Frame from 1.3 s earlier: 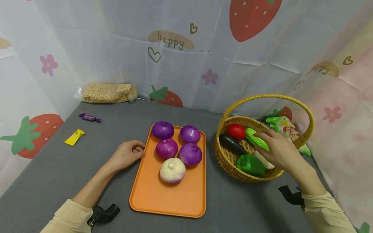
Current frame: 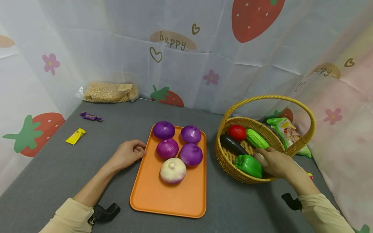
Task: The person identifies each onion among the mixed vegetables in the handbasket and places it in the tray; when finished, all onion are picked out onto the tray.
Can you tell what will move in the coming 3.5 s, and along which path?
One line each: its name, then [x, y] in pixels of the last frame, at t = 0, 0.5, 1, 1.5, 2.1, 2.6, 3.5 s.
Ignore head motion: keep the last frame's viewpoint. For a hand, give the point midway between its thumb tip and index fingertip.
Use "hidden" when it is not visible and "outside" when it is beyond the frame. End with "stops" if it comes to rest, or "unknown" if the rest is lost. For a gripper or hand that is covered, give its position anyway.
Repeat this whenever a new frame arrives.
white onion with purple base: [262, 159] [262, 158] [258, 145] [225, 153] [196, 173] [192, 173] [190, 176]
right hand: [247, 151] [248, 150] [248, 142] [216, 151] [194, 174] [190, 173] [189, 176]

